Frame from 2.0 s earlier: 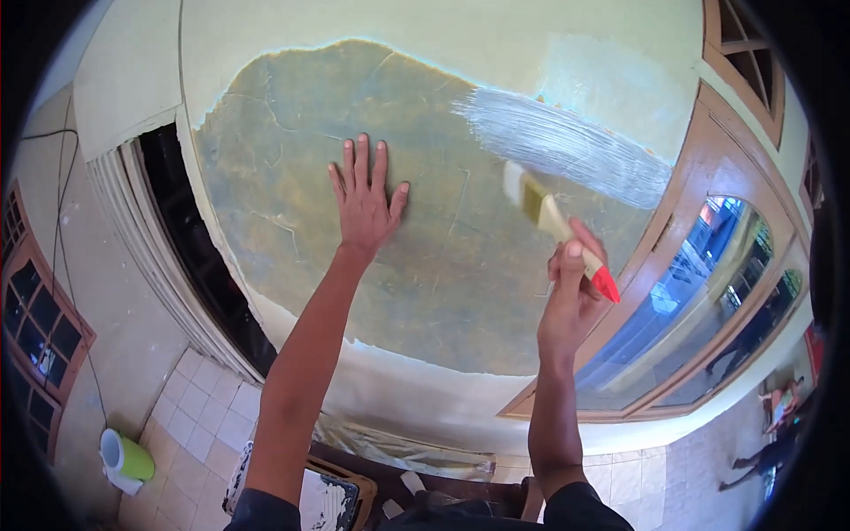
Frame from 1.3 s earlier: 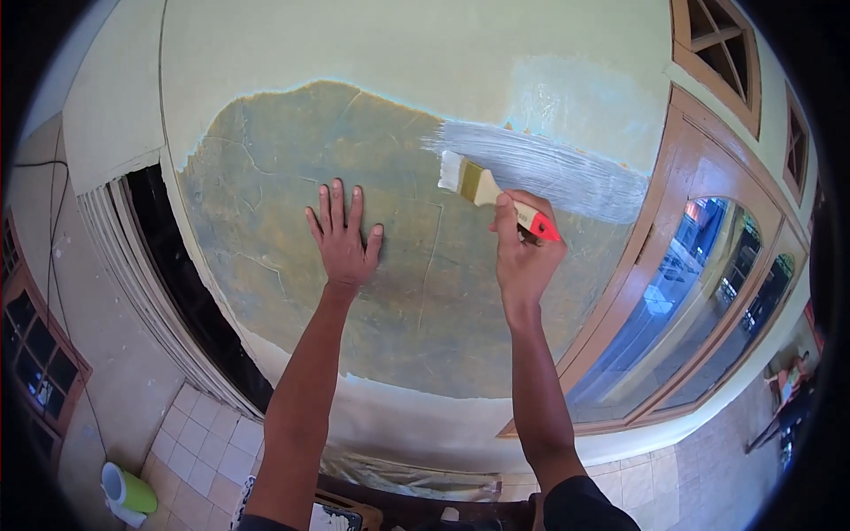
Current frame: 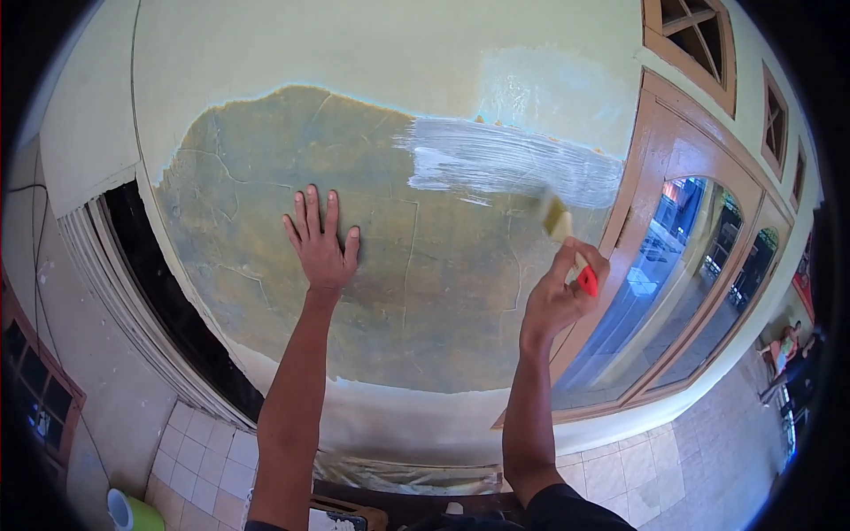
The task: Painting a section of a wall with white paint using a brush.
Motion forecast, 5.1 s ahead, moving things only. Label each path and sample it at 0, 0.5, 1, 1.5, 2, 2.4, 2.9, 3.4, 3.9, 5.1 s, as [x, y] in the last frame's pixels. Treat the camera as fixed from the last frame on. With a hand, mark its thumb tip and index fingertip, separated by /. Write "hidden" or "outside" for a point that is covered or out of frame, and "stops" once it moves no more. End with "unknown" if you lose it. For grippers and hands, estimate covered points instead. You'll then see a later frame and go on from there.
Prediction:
paintbrush with red-tipped handle: [566, 239] [473, 235] [510, 240] [529, 247] [466, 208] [478, 187] [516, 207] [572, 250] [459, 244] [610, 256]
right hand: [565, 246]/[571, 241] [476, 249]/[481, 243] [492, 256]/[499, 251] [529, 249]/[536, 247] [476, 216]/[484, 212] [491, 196]/[499, 191] [500, 223]/[508, 219] [568, 257]/[573, 252] [455, 260]/[462, 251] [594, 266]/[599, 267]

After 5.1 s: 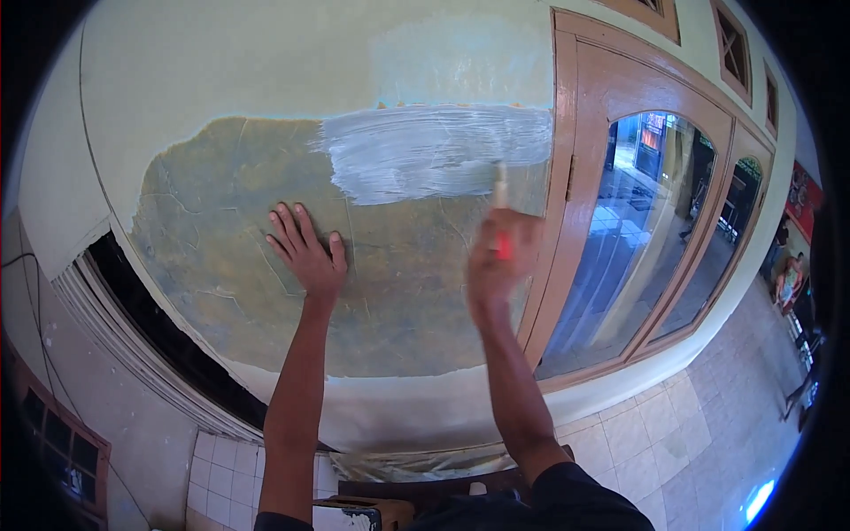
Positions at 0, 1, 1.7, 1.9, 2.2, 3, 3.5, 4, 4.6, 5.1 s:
paintbrush with red-tipped handle: [501, 203] [431, 210] [429, 188] [536, 177] [394, 182] [398, 212] [526, 208] [556, 206] [566, 203] [532, 203]
right hand: [485, 218]/[488, 217] [439, 223]/[440, 220] [432, 196]/[433, 189] [534, 181]/[539, 175] [392, 206]/[387, 192] [389, 229]/[389, 222] [508, 218]/[507, 213] [553, 212]/[556, 210] [563, 212]/[570, 209] [535, 213]/[540, 210]

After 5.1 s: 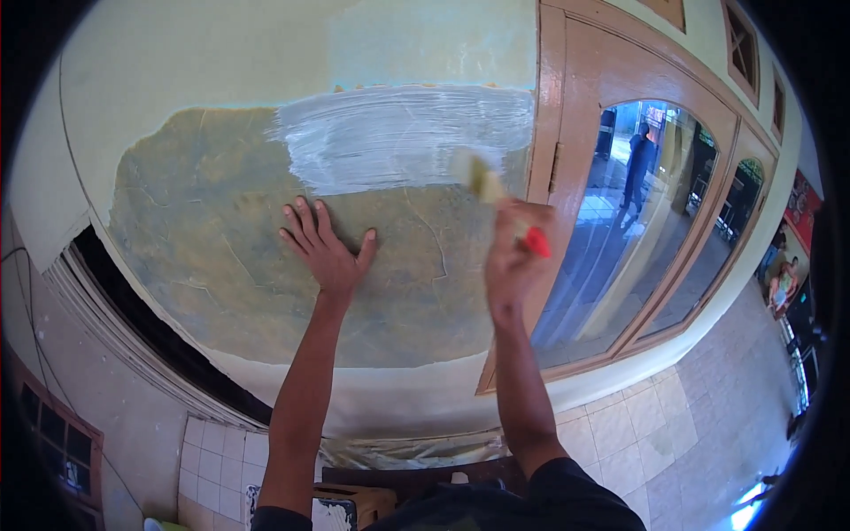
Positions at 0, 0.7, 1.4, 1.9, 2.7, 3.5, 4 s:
paintbrush with red-tipped handle: [499, 200] [550, 206] [504, 223] [524, 211] [593, 204] [601, 197] [594, 194]
right hand: [502, 212]/[509, 211] [550, 212]/[555, 213] [505, 242]/[507, 234] [525, 220]/[530, 219] [599, 207]/[608, 210] [601, 198]/[612, 201] [601, 195]/[609, 201]

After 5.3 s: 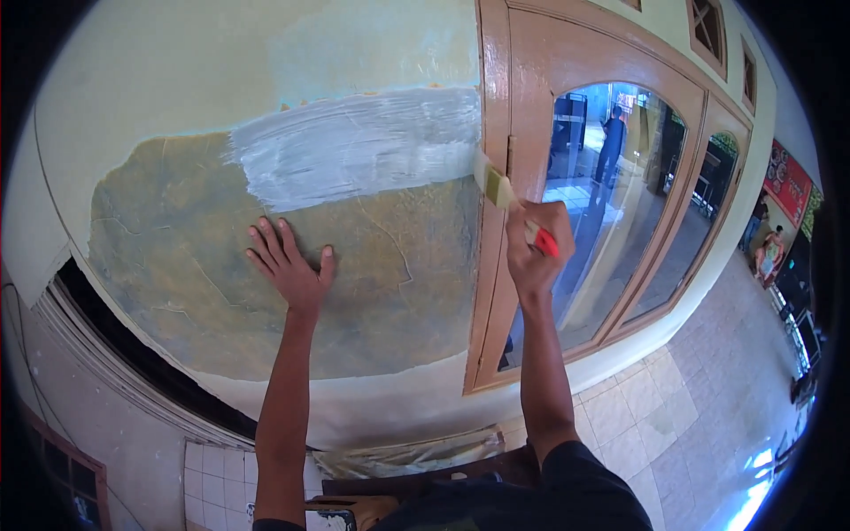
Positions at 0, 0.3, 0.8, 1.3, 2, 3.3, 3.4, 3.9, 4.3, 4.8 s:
paintbrush with red-tipped handle: [513, 203] [505, 168] [510, 176] [522, 177] [423, 161] [277, 207] [235, 208] [236, 222] [229, 216] [278, 166]
right hand: [516, 203]/[526, 208] [511, 180]/[521, 187] [513, 189]/[524, 193] [525, 178]/[533, 178] [449, 165]/[457, 158] [296, 205]/[300, 197] [253, 209]/[255, 201] [255, 225]/[252, 219] [239, 221]/[237, 215] [269, 165]/[277, 160]

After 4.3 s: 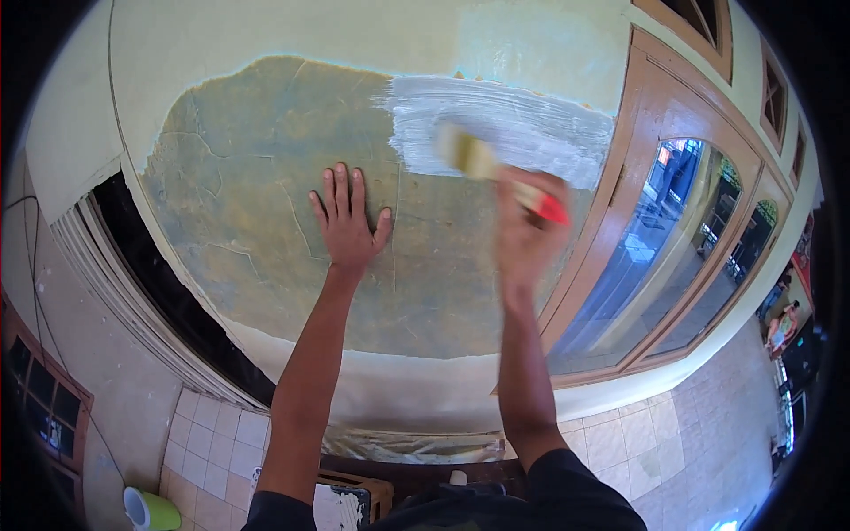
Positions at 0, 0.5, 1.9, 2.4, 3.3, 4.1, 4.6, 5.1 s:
paintbrush with red-tipped handle: [499, 173] [586, 157] [656, 174] [559, 147] [533, 133] [505, 115] [531, 160] [605, 227]
right hand: [507, 181]/[515, 176] [576, 152]/[587, 153] [654, 180]/[660, 178] [564, 160]/[573, 148] [545, 149]/[551, 143] [504, 113]/[510, 108] [531, 166]/[539, 161] [607, 230]/[614, 230]

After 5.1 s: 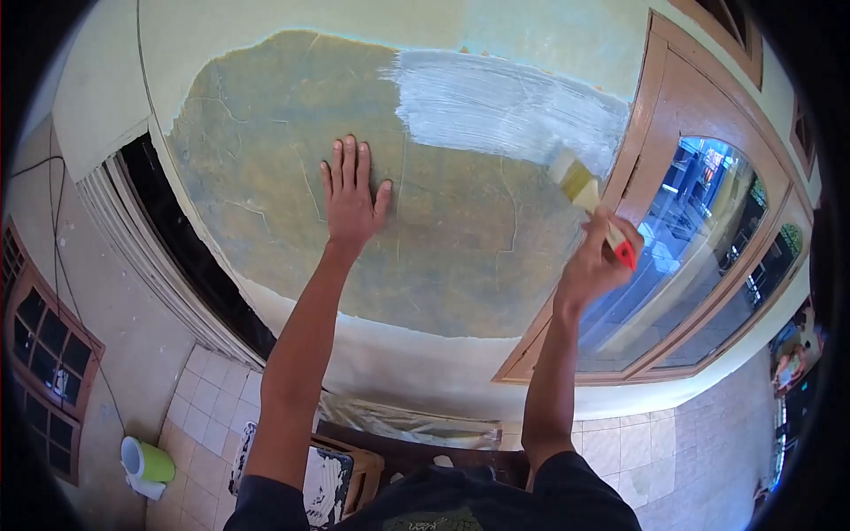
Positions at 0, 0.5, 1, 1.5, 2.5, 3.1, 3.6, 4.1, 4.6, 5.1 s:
paintbrush with red-tipped handle: [594, 210] [477, 291] [350, 390] [281, 473] [266, 494] [257, 473] [259, 487] [246, 482] [240, 487] [245, 478]
right hand: [595, 214]/[604, 214] [496, 288]/[502, 286] [363, 373]/[361, 370] [284, 467]/[283, 461] [269, 491]/[265, 489] [266, 481]/[258, 481] [266, 492]/[257, 493] [245, 483]/[242, 481] [239, 485]/[237, 482] [246, 479]/[241, 478]

